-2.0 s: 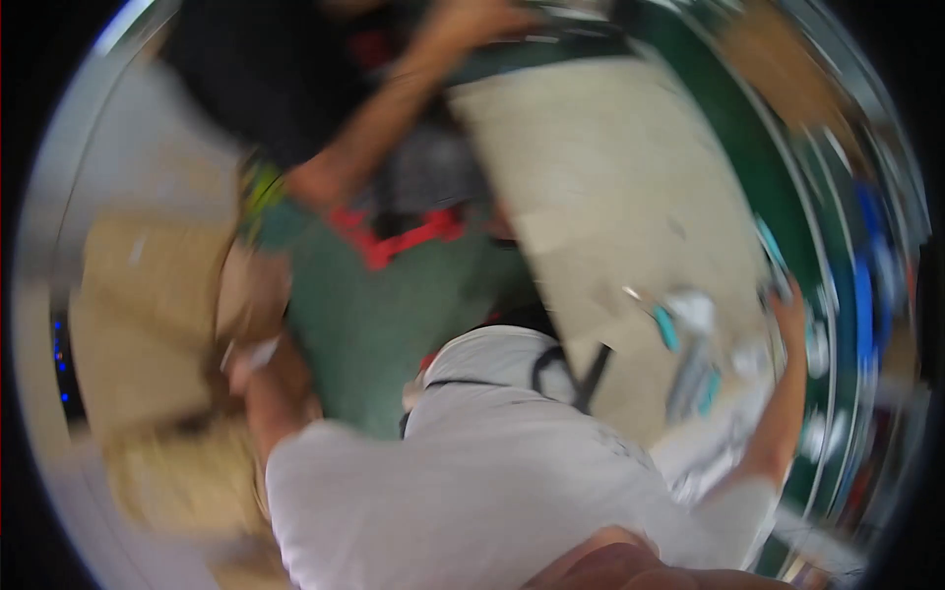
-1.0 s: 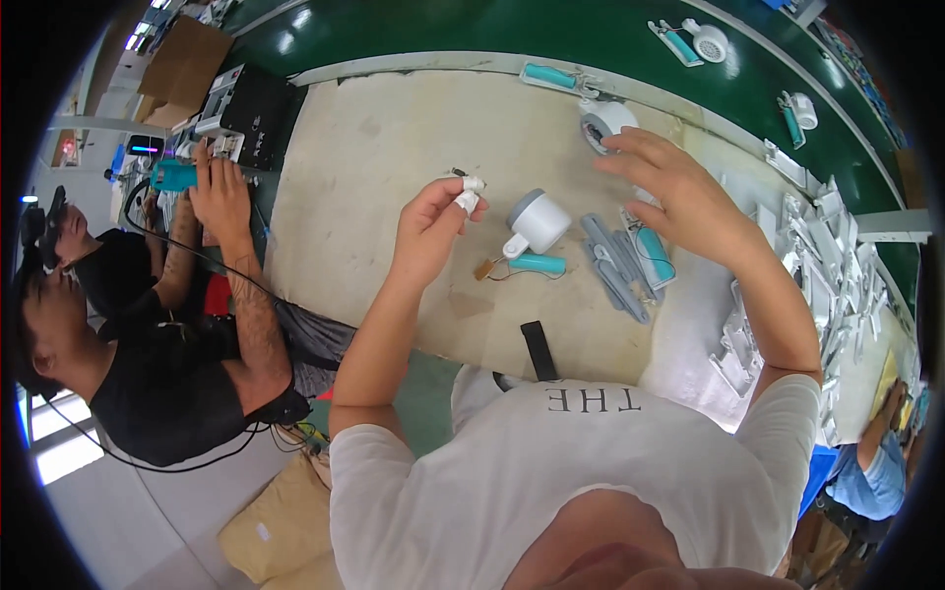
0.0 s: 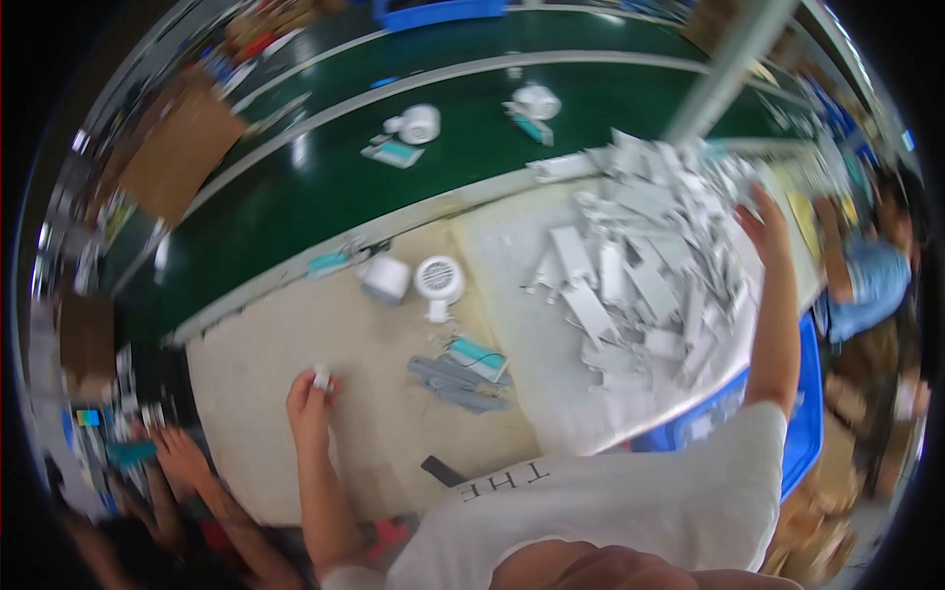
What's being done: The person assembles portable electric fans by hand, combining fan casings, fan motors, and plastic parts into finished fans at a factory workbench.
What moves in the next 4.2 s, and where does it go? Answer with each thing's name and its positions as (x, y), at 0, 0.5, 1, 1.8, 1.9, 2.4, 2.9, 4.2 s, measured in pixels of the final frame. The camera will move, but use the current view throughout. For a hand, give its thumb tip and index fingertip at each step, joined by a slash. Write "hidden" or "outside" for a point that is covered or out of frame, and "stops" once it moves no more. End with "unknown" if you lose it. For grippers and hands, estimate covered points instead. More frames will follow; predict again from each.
white handheld fan with teal battery: (412, 130) (412, 130) (400, 140) (292, 326) (298, 334) (343, 350) (359, 353) (329, 317)
white fan head with loose wired battery: (746, 186) (751, 214) hidden hidden hidden hidden hidden hidden
left hand: (319, 379)/(325, 368) (353, 311)/(345, 289) (449, 326)/(443, 309) (320, 307)/(356, 289) (335, 312)/(363, 295) (402, 344)/(397, 325) (407, 353)/(399, 332) (341, 313)/(358, 298)
right hand: (760, 193)/(751, 187) (655, 148)/(654, 132) (438, 135)/(426, 105) (419, 285)/(353, 231) (430, 278)/(364, 236) (446, 264)/(398, 277) (450, 319)/(383, 294) (606, 266)/(565, 252)

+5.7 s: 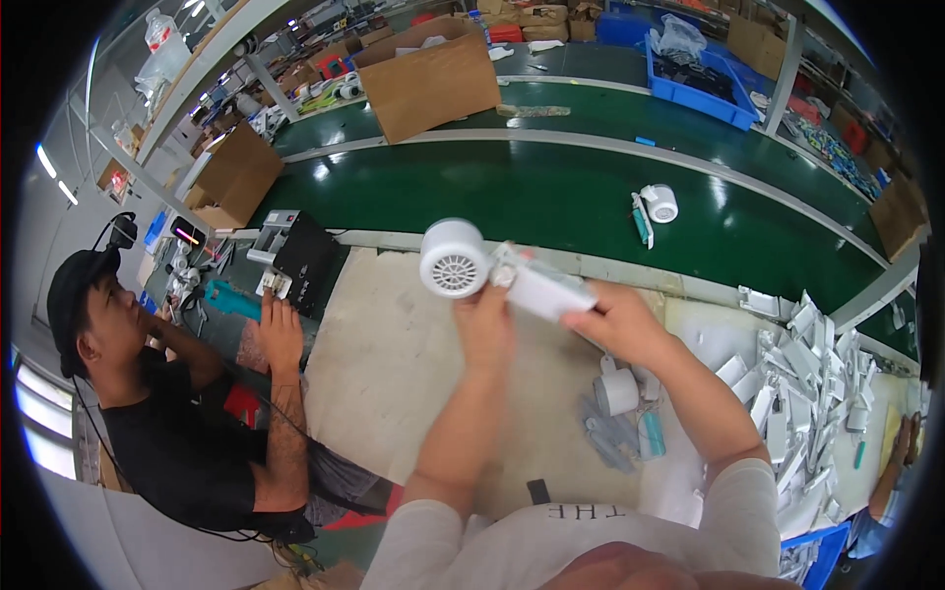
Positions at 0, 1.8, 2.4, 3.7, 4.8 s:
white handheld fan with teal battery: (475, 265) (344, 323) stops
white handheld fan with teal battery: (656, 206) (595, 330) (600, 357) (624, 374) (575, 323)
white plastic handle cover: (549, 292) (339, 349) stops
left hand: (503, 278)/(496, 254) (544, 288)/(574, 290) (546, 304)/(579, 305) (593, 391)/(588, 371) (574, 325)/(591, 327)
right hand: (577, 316)/(591, 304) (642, 372)/(643, 323) (642, 368)/(624, 291) (658, 386)/(643, 338) (731, 395)/(724, 373)

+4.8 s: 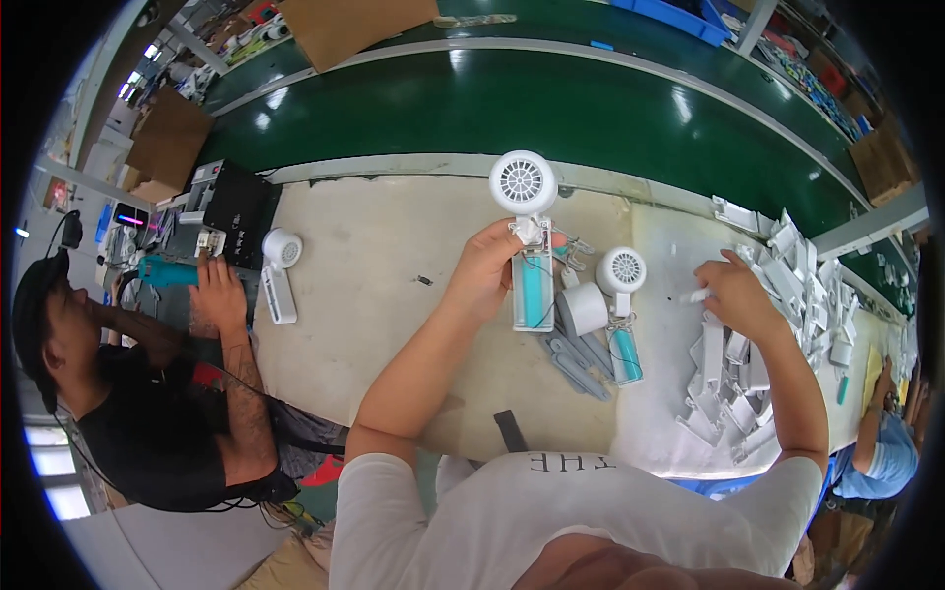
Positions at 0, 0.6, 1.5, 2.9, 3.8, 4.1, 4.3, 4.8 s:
white handheld fan with teal battery: (527, 221) (479, 206) (495, 191) (340, 248) stops
white plastic handle cover: (694, 296) (541, 222) (580, 216) (337, 285) stops
left hand: (526, 225)/(547, 226) (496, 209)/(497, 185) (522, 206)/(521, 162) (291, 301)/(273, 307) (292, 299)/(279, 291) (330, 319)/(307, 305) (401, 314)/(395, 284) (469, 289)/(476, 262)
right hand: (710, 305)/(702, 281) (550, 250)/(533, 187) (613, 229)/(610, 221) (582, 297)/(568, 281) (597, 283)/(590, 275) (537, 381)/(507, 381) (629, 508)/(494, 481) (664, 228)/(664, 222)

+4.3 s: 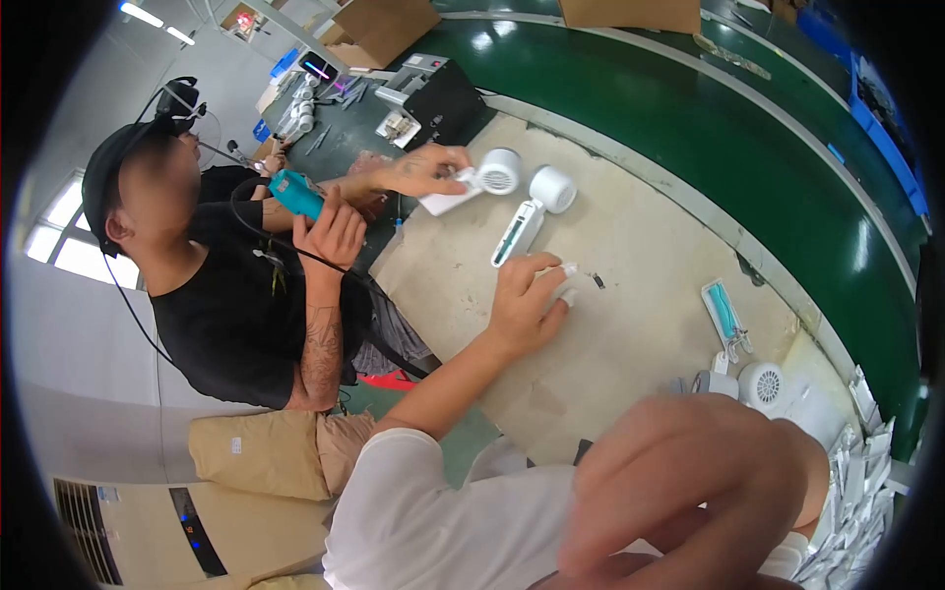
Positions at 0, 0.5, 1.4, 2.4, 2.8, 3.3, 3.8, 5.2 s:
white handheld fan with teal battery: (721, 369) (721, 369) (705, 339) (784, 281) (775, 235) (783, 287) (789, 312) (787, 319)
left hand: (552, 300)/(565, 271) (627, 316)/(648, 296) (696, 324)/(705, 291) (739, 188)/(757, 210) (728, 165)/(744, 176) (756, 252)/(773, 248) (763, 275)/(779, 277) (762, 298)/(775, 298)
right hand: outside/(634, 571) (813, 374)/(817, 369) (694, 394)/(722, 333) (828, 274)/(781, 248) (824, 254)/(792, 232) (831, 306)/(805, 287) (833, 335)/(817, 275) (823, 347)/(817, 291)

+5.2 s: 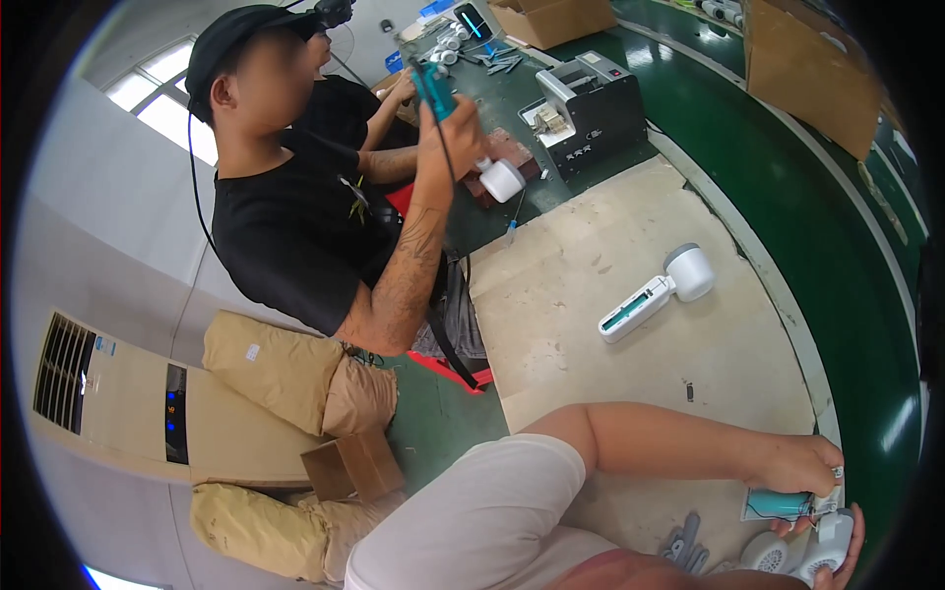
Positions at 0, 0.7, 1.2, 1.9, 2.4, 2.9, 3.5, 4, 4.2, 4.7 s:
white handheld fan with teal battery: (821, 525) (820, 525) (822, 505) (812, 509) (815, 508) (808, 254) (826, 335) (853, 352) (866, 385) (852, 408)
left hand: (816, 495)/(824, 497) (800, 495)/(802, 493) (801, 475)/(804, 477) (780, 495)/(789, 473) (782, 510)/(788, 496) (776, 289)/(808, 271) (825, 359)/(845, 339) (852, 386)/(870, 352) (856, 419)/(877, 382) (850, 438)/(867, 416)

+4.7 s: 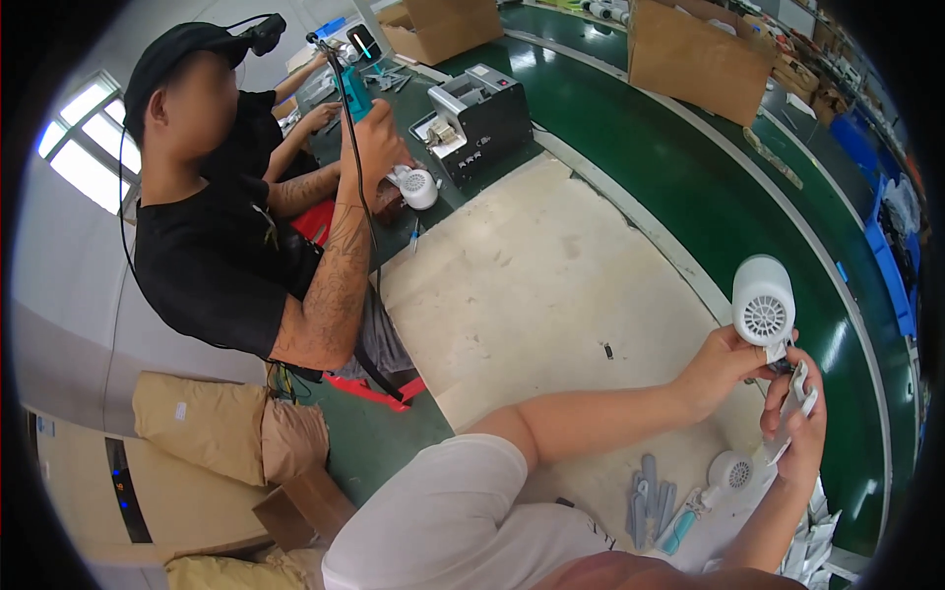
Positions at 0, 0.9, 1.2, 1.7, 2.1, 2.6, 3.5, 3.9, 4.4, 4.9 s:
white handheld fan with teal battery: (768, 324) (719, 293) (727, 289) (746, 286) (762, 284) (769, 301) (744, 313) (761, 329) (773, 334) (781, 332)
white plastic handle cover: (791, 406) (747, 333) (762, 328) (775, 342) (782, 364) (786, 371) (760, 381) (774, 393) (784, 397) (783, 395)
left hand: (774, 347)/(786, 327) (732, 321)/(741, 301) (744, 324)/(751, 294) (760, 322)/(766, 286) (773, 305)/(782, 285) (780, 318)/(790, 306) (770, 350)/(779, 321) (774, 348)/(782, 317) (783, 345)/(789, 320) (781, 349)/(784, 331)
right hand: (790, 420)/(784, 352) (747, 344)/(767, 284) (752, 336)/(773, 280) (765, 348)/(805, 300) (760, 420)/(773, 385) (799, 390)/(781, 378) (765, 431)/(780, 390) (765, 445)/(784, 397) (775, 452)/(791, 403) (779, 422)/(783, 385)

